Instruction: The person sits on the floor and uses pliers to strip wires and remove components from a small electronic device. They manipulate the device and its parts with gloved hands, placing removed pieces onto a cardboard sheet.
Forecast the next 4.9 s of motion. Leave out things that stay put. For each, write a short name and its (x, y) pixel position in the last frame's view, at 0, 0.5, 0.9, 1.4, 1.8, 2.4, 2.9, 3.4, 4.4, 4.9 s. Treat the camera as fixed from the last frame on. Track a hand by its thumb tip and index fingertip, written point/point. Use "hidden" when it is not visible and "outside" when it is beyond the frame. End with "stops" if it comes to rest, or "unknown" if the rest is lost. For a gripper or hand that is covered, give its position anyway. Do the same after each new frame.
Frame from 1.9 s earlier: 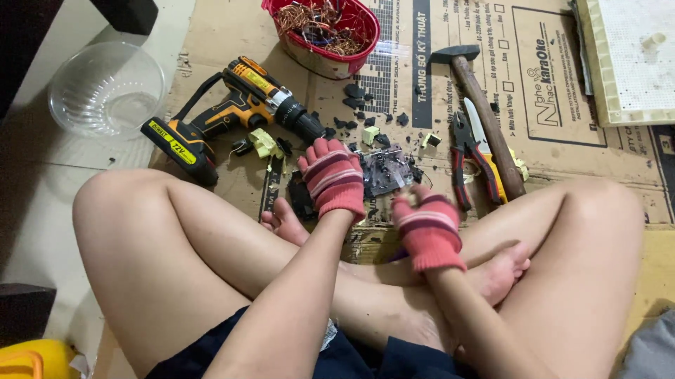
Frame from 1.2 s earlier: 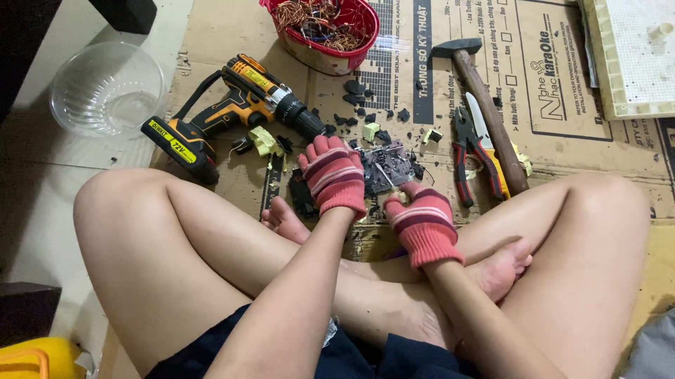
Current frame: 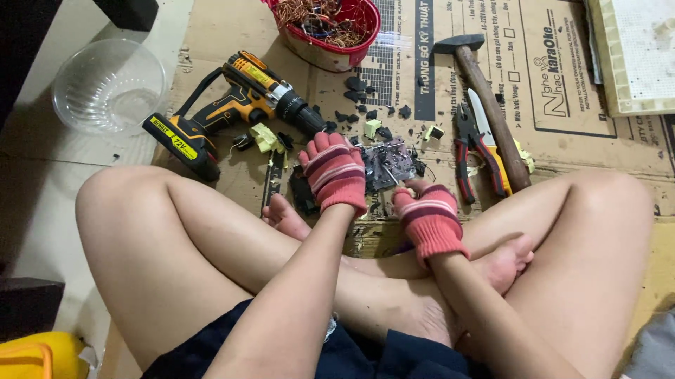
dark circuit board: (370, 169) (372, 171) (361, 173) (372, 171) (362, 171) (368, 168) (360, 173) (355, 190) (369, 191) (371, 191)
small screwdriver: (401, 188) (433, 165) (426, 168) (419, 167) (420, 167) (418, 170) (429, 172) (433, 179) (427, 199) (425, 199)
left hand: (355, 151)/(341, 149) (356, 152)/(346, 141) (378, 159)/(385, 154) (384, 139)/(389, 133) (385, 118)/(382, 93) (382, 186)/(350, 140) (360, 201)/(337, 155) (347, 211)/(349, 161) (367, 158)/(357, 162) (368, 156)/(361, 162)
right hand: (397, 194)/(400, 190) (432, 173)/(437, 169) (420, 172)/(423, 171) (418, 171)/(424, 171) (415, 172)/(421, 172) (408, 178)/(408, 177) (428, 179)/(431, 174) (430, 187)/(434, 178) (423, 203)/(428, 196) (427, 202)/(428, 193)

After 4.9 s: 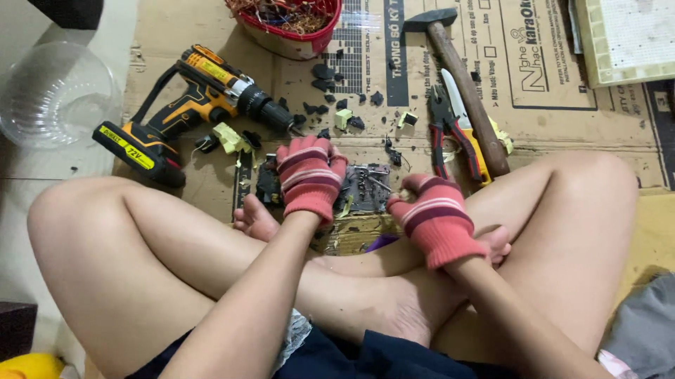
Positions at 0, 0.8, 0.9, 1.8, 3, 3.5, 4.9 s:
small screwdriver: (398, 194) (387, 188) (398, 194) (411, 179) (407, 178) (404, 175) (386, 191)
right hand: (399, 197)/(401, 186) (394, 210)/(396, 194) (396, 202)/(397, 190) (412, 183)/(409, 175) (410, 183)/(407, 168) (396, 184)/(401, 173) (385, 210)/(397, 195)

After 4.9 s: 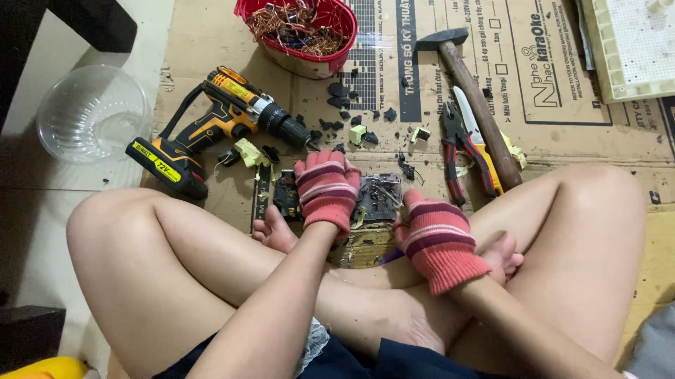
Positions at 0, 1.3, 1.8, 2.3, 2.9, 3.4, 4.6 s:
dark circuit board: (359, 197) (361, 195) (361, 193) (361, 193) (360, 193) (352, 193) (354, 178)
small screwdriver: (399, 205) (397, 193) (408, 195) (400, 188) (413, 172) (452, 160) (445, 189)
left hand: (351, 165)/(343, 169) (353, 167)/(343, 164) (351, 166)/(342, 165) (350, 165)/(342, 166) (350, 167)/(341, 167) (370, 173)/(375, 173) (355, 189)/(335, 153)
right hand: (398, 224)/(409, 210) (403, 217)/(400, 201) (408, 203)/(410, 191) (408, 204)/(411, 198) (421, 180)/(422, 167) (459, 182)/(452, 168) (445, 199)/(440, 188)

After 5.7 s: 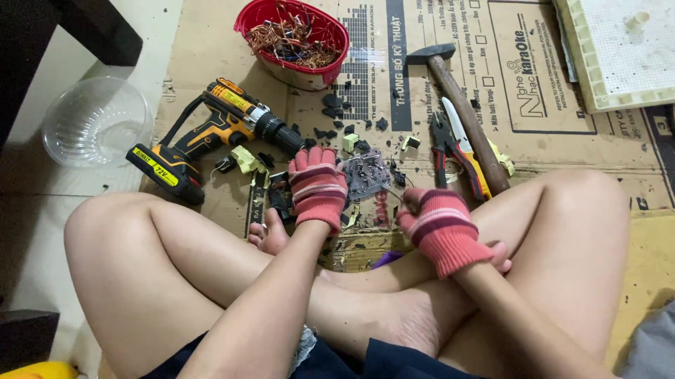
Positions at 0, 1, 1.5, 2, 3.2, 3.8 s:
small screwdriver: (402, 199) (389, 195) (394, 196) (401, 197) (400, 192) (399, 197)
right hand: (406, 207)/(402, 201) (395, 207)/(393, 200) (395, 202)/(392, 198) (403, 203)/(406, 196) (392, 204)/(392, 193) (395, 205)/(395, 197)

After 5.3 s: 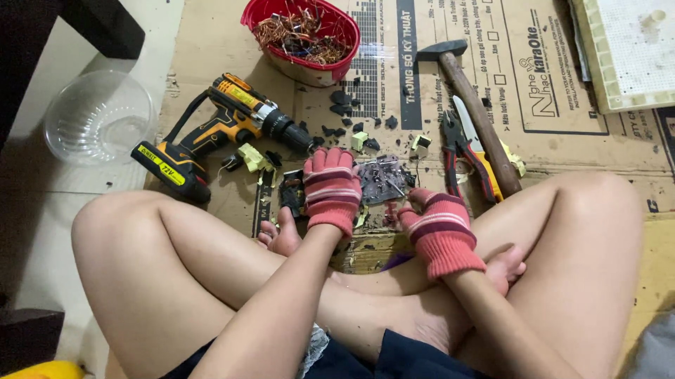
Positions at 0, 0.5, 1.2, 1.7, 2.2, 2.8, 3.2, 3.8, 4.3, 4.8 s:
small screwdriver: (408, 199) (406, 195) (404, 205) (416, 187) (420, 178) (428, 182) (399, 193) (381, 201) (366, 203) (415, 182)
right hand: (404, 207)/(406, 197) (404, 200)/(403, 192) (401, 208)/(403, 200) (426, 189)/(418, 180) (433, 180)/(420, 169) (428, 187)/(425, 174) (401, 197)/(397, 186) (375, 207)/(375, 198) (352, 206)/(353, 198) (407, 198)/(409, 191)

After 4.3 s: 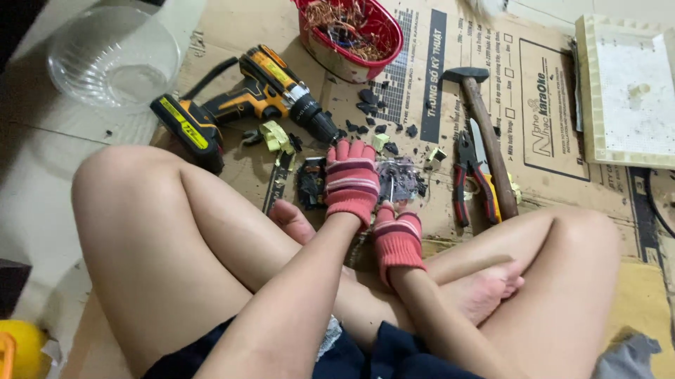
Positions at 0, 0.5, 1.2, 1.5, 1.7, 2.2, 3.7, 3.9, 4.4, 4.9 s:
small screwdriver: (390, 201) (436, 190) (422, 201) (406, 201) (414, 188) (420, 194) (410, 198) (409, 197) (423, 199) (424, 184)
right hand: (377, 201)/(376, 194) (428, 204)/(427, 198) (429, 206)/(415, 208) (407, 206)/(406, 201) (420, 186)/(422, 184) (423, 202)/(417, 204) (407, 203)/(409, 204) (410, 202)/(414, 211) (419, 204)/(416, 196) (424, 194)/(422, 189)

